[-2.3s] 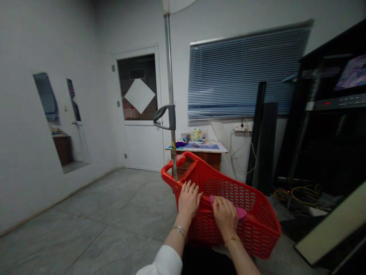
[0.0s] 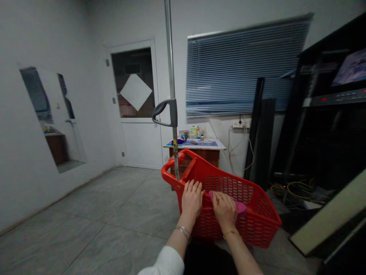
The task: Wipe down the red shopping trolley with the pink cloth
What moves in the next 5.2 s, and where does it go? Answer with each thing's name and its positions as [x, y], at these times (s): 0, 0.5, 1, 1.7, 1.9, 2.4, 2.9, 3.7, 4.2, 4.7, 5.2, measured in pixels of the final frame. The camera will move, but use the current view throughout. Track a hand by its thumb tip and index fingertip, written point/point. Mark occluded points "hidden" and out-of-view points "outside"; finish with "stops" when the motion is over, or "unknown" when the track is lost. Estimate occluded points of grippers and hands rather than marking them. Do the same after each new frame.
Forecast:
pink cloth: [236, 205] [262, 216] [243, 208] [235, 206] [250, 212] [232, 207] [260, 216] [254, 215] [247, 213] [232, 208] [262, 219]
right hand: [213, 195]/[213, 193] [236, 201]/[236, 202] [221, 200]/[220, 195] [213, 195]/[212, 193] [228, 202]/[227, 200] [208, 193]/[208, 192] [233, 201]/[234, 203] [228, 201]/[229, 202] [225, 202]/[225, 202] [210, 194]/[211, 195] [238, 206]/[238, 204]

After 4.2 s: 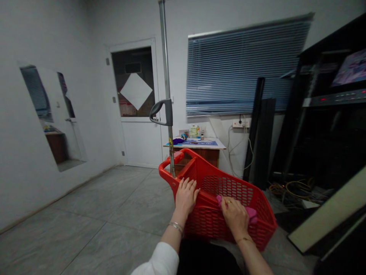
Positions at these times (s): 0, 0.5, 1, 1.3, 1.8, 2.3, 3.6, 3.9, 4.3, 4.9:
pink cloth: [246, 212] [231, 206] [260, 217] [229, 207] [270, 222] [231, 207] [251, 213] [226, 204] [261, 217] [248, 210]
right hand: [224, 200]/[224, 200] [210, 193]/[210, 194] [237, 205]/[237, 203] [208, 193]/[208, 192] [244, 208]/[244, 206] [209, 193]/[209, 192] [227, 196]/[228, 199] [206, 191]/[205, 191] [237, 202]/[237, 201] [226, 200]/[226, 199]

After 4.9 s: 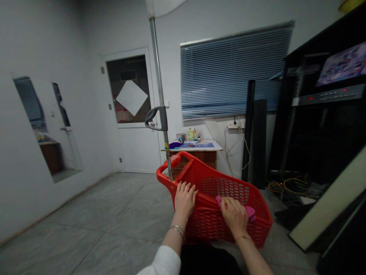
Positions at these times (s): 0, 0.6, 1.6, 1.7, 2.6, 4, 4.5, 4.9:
red shopping trolley: [212, 199] [212, 199] [211, 200] [212, 198] [211, 199] [208, 201] [202, 199] [200, 197]
pink cloth: [245, 210] [224, 205] [226, 206] [239, 210] [252, 213] [261, 225] [248, 221] [241, 220]
left hand: [196, 191]/[196, 186] [195, 190]/[196, 186] [194, 190]/[195, 185] [194, 190]/[195, 185] [195, 190]/[197, 185] [216, 200]/[215, 195] [205, 198]/[206, 194] [208, 201]/[209, 197]
right hand: [224, 201]/[223, 200] [204, 192]/[204, 193] [206, 195]/[205, 194] [217, 199]/[216, 198] [229, 203]/[229, 201] [235, 209]/[235, 207] [229, 218]/[227, 213] [222, 217]/[220, 212]

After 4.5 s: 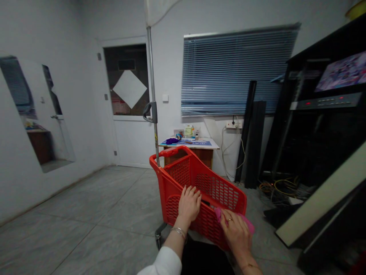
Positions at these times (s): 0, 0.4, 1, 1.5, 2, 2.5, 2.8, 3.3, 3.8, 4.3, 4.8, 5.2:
red shopping trolley: [197, 196] [195, 194] [193, 190] [187, 187] [188, 187] [188, 187] [189, 187] [189, 187] [193, 188] stops
pink cloth: [241, 219] [235, 218] [226, 212] [203, 207] [221, 202] [211, 207] [214, 205] [213, 208] [212, 216] [216, 214] [217, 207] [220, 208]
left hand: [200, 195]/[201, 191] [203, 198]/[205, 194] [192, 192]/[194, 192] [191, 198]/[191, 194] [193, 201]/[194, 195] [183, 204]/[184, 196] [188, 205]/[187, 196] [185, 207]/[185, 198] [182, 207]/[183, 199] [181, 207]/[183, 199] [182, 207]/[184, 200] [184, 208]/[186, 200]
right hand: [223, 216]/[221, 210] [216, 214]/[214, 209] [221, 209]/[219, 211] [206, 201]/[204, 201] [199, 204]/[200, 207] [192, 206]/[191, 202] [196, 206]/[196, 203] [194, 207]/[194, 206] [189, 210]/[190, 206] [195, 209]/[196, 205] [199, 207]/[200, 208] [201, 208]/[203, 211]

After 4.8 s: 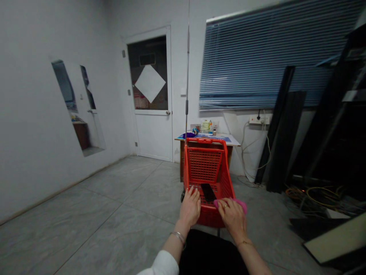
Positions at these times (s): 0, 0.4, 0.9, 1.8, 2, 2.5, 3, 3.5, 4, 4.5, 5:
red shopping trolley: [208, 183] [211, 183] [216, 187] [221, 187] [221, 187] stops
pink cloth: [237, 205] [241, 207] [246, 217] [249, 220] [256, 215] [250, 217] [248, 217] [249, 219] [256, 218] [260, 216] [260, 216]
left hand: [199, 200]/[202, 193] [202, 200]/[204, 193] [202, 204]/[204, 196] [211, 203]/[213, 196] [210, 201]/[212, 195] [210, 202]/[212, 194] [210, 201]/[212, 194] [211, 201]/[213, 194] [213, 202]/[214, 194] stops
right hand: [218, 203]/[218, 203] [220, 203]/[222, 207] [222, 210]/[223, 212] [221, 206]/[220, 203] [231, 207]/[231, 208] [224, 206]/[224, 205] [221, 204]/[221, 204] [223, 204]/[223, 203] [230, 207]/[230, 205] [237, 209]/[238, 207] [235, 209]/[235, 207]

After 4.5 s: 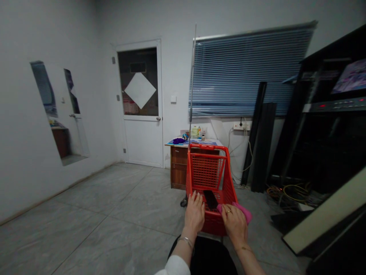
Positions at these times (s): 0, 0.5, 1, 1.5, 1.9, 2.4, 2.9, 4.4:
pink cloth: [242, 212] [242, 212] [239, 215] [234, 216] [238, 214] [242, 212] [243, 211] [239, 213]
right hand: [222, 208]/[223, 206] [221, 208]/[220, 206] [217, 208]/[217, 207] [211, 207]/[211, 206] [215, 207]/[217, 206] [222, 207]/[222, 207] [222, 208]/[223, 208] [218, 208]/[218, 205]

